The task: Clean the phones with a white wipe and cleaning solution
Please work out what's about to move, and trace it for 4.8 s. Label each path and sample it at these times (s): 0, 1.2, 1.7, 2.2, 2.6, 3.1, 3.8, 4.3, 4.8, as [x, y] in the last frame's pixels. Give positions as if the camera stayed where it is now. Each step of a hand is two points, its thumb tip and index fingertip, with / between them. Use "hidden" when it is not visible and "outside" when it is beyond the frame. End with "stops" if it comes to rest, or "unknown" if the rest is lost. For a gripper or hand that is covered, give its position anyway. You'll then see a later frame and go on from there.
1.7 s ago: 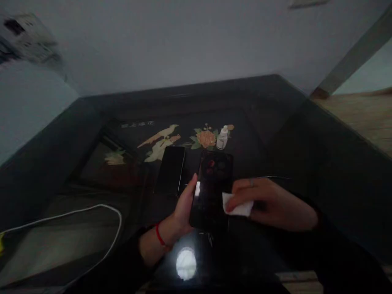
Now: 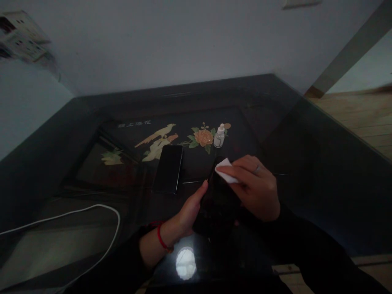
black phone case with charm: [218, 198] [213, 192] [217, 195] [212, 194] [211, 191] [219, 198] [218, 202] [213, 199] [216, 195]
folded white wipe: [226, 171] [237, 168] [235, 164] [241, 163] [224, 185] [236, 157] [224, 166] [211, 187] [236, 163]
left hand: [209, 180]/[234, 186] [201, 174]/[231, 185] [206, 177]/[236, 189] [200, 175]/[232, 185] [198, 174]/[226, 178] [208, 179]/[237, 192] [208, 179]/[235, 187] [206, 175]/[217, 173] [201, 173]/[227, 174]
right hand: [229, 171]/[218, 169] [237, 170]/[226, 168] [235, 166]/[225, 164] [239, 168]/[229, 164] [230, 183]/[217, 182] [232, 159]/[226, 161] [228, 164]/[215, 166] [210, 186]/[208, 189] [242, 163]/[226, 160]

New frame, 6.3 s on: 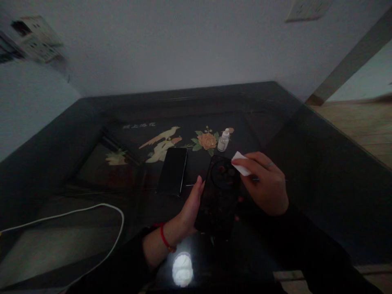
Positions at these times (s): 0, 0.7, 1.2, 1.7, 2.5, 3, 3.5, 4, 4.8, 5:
black phone case with charm: [218, 196] [215, 192] [211, 177] [206, 176] [205, 169] stops
blue smartphone with round camera: [173, 171] [173, 171] [173, 171] [173, 171] [177, 168] [182, 167] [217, 203] [220, 204] [220, 211] [220, 207]
folded white wipe: [241, 163] [254, 158] [238, 164] [238, 164] [233, 170] [243, 162] [238, 162] [233, 161] [221, 180] [227, 174]
left hand: [203, 174]/[230, 184] [203, 173]/[223, 174] [217, 164]/[200, 143] [223, 162]/[203, 147] [183, 168]/[175, 157] [178, 162]/[186, 159] [208, 189]/[209, 173] [204, 185]/[215, 175] [201, 184]/[217, 177] [201, 183]/[216, 176]
right hand: [244, 167]/[232, 164] [253, 163]/[244, 160] [240, 169]/[230, 167] [240, 170]/[230, 168] [236, 175]/[226, 173] [242, 167]/[232, 164] [235, 166]/[229, 163] [232, 167]/[223, 165] [222, 180]/[213, 179] [227, 177]/[217, 175]

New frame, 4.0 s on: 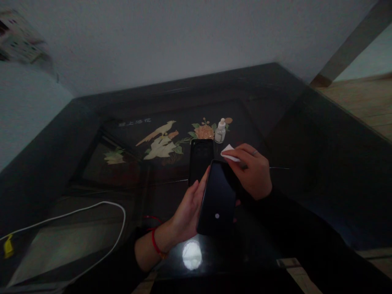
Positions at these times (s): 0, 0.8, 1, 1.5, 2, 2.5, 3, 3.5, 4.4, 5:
blue smartphone with round camera: [217, 198] [218, 205] [217, 201] [217, 202] [219, 204] [216, 210] [218, 204] [218, 202] [213, 195] [211, 191]
folded white wipe: [230, 154] [217, 174] [223, 167] [228, 164] [212, 189] [222, 172] [210, 198] [206, 215] [213, 202] [210, 239]
left hand: [201, 180]/[213, 168] [198, 179]/[215, 170] [197, 178]/[214, 169] [197, 179]/[213, 169] [197, 176]/[212, 168] [199, 179]/[218, 173] [199, 176]/[219, 173] [199, 175]/[217, 169] [195, 173]/[208, 163] [191, 170]/[206, 163]
right hand: [229, 160]/[219, 158] [218, 174]/[209, 174] [224, 170]/[213, 169] [227, 167]/[217, 165] [215, 188]/[206, 188] [224, 173]/[212, 171] [210, 200]/[200, 197] [204, 214]/[196, 212] [212, 200]/[204, 200] [206, 231]/[200, 232]

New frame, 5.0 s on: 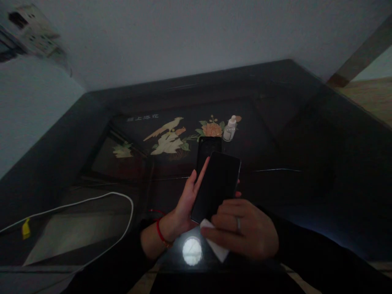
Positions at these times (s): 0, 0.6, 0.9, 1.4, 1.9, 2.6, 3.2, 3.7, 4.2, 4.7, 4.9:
blue smartphone with round camera: [216, 190] [212, 193] [212, 192] [213, 194] [215, 200] [216, 200] [214, 194] [211, 192] stops
folded white wipe: [214, 239] [242, 161] [233, 177] [239, 175] [236, 179] [237, 177] [235, 179] [232, 185] [224, 217] [243, 175] [227, 203]
left hand: [197, 168]/[212, 162] [196, 172]/[207, 163] [196, 174]/[203, 160] [197, 174]/[205, 160] [200, 179]/[210, 163] [203, 181]/[212, 164] [198, 175]/[209, 161] [195, 173]/[203, 162] [193, 171]/[206, 162] [194, 171]/[209, 164] [192, 171]/[204, 164]
right hand: [211, 231]/[205, 231] [243, 163]/[231, 161] [240, 174]/[225, 173] [237, 179]/[224, 180] [238, 177]/[225, 179] [237, 178]/[225, 176] [235, 181]/[222, 179] [230, 187]/[220, 185] [226, 211]/[212, 208] [239, 178]/[227, 176] [230, 197]/[218, 197]

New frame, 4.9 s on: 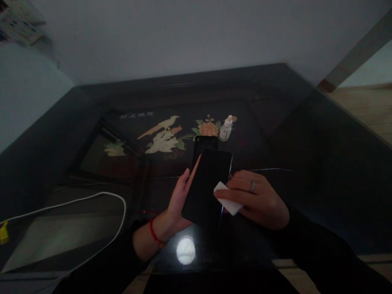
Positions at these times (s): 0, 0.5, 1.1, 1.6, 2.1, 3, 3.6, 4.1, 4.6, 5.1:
blue smartphone with round camera: [208, 189] [209, 190] [215, 197] [222, 206] [223, 206] [220, 196] [218, 200] [217, 197] [214, 194] [211, 192]
folded white wipe: [227, 198] [245, 167] [247, 159] [240, 162] [213, 204] [201, 231] [238, 161] [229, 171] [223, 187] [217, 240]
left hand: [191, 169]/[201, 162] [194, 169]/[208, 165] [199, 174]/[212, 164] [208, 185]/[223, 168] [200, 177]/[221, 169] [194, 171]/[214, 163] [196, 172]/[216, 164] [194, 172]/[212, 162] [193, 169]/[210, 160] [195, 169]/[206, 161]
right hand: [230, 193]/[218, 193] [241, 170]/[230, 167] [244, 163]/[235, 161] [240, 166]/[225, 162] [218, 196]/[209, 193] [198, 222]/[192, 220] [240, 161]/[230, 159] [231, 172]/[221, 171] [224, 187]/[214, 186] [211, 234]/[207, 232]

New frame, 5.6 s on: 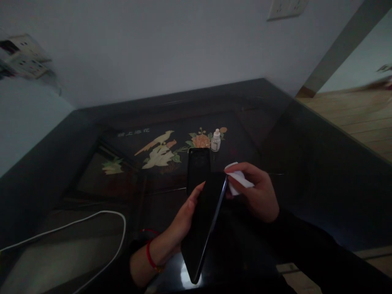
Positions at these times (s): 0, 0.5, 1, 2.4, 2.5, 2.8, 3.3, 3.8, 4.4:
blue smartphone with round camera: [205, 223] [209, 223] [210, 223] [208, 213] [208, 211] [209, 214] [205, 209] [207, 209] [210, 205]
folded white wipe: [238, 178] [236, 176] [211, 185] [197, 215] [193, 239] [199, 209] [199, 257] [209, 195] [196, 244]
left hand: [195, 196]/[213, 183] [201, 196]/[227, 198] [199, 193]/[217, 190] [188, 187]/[204, 195] [187, 185]/[214, 188] [188, 187]/[215, 190] [183, 183]/[213, 181] [184, 186]/[202, 178] [188, 187]/[205, 178]
right hand: [225, 177]/[224, 172] [226, 173]/[223, 166] [216, 182]/[205, 182] [196, 214]/[190, 210] [192, 233]/[186, 228] [202, 207]/[193, 201] [195, 250]/[187, 250] [215, 197]/[198, 193] [197, 232]/[190, 230]

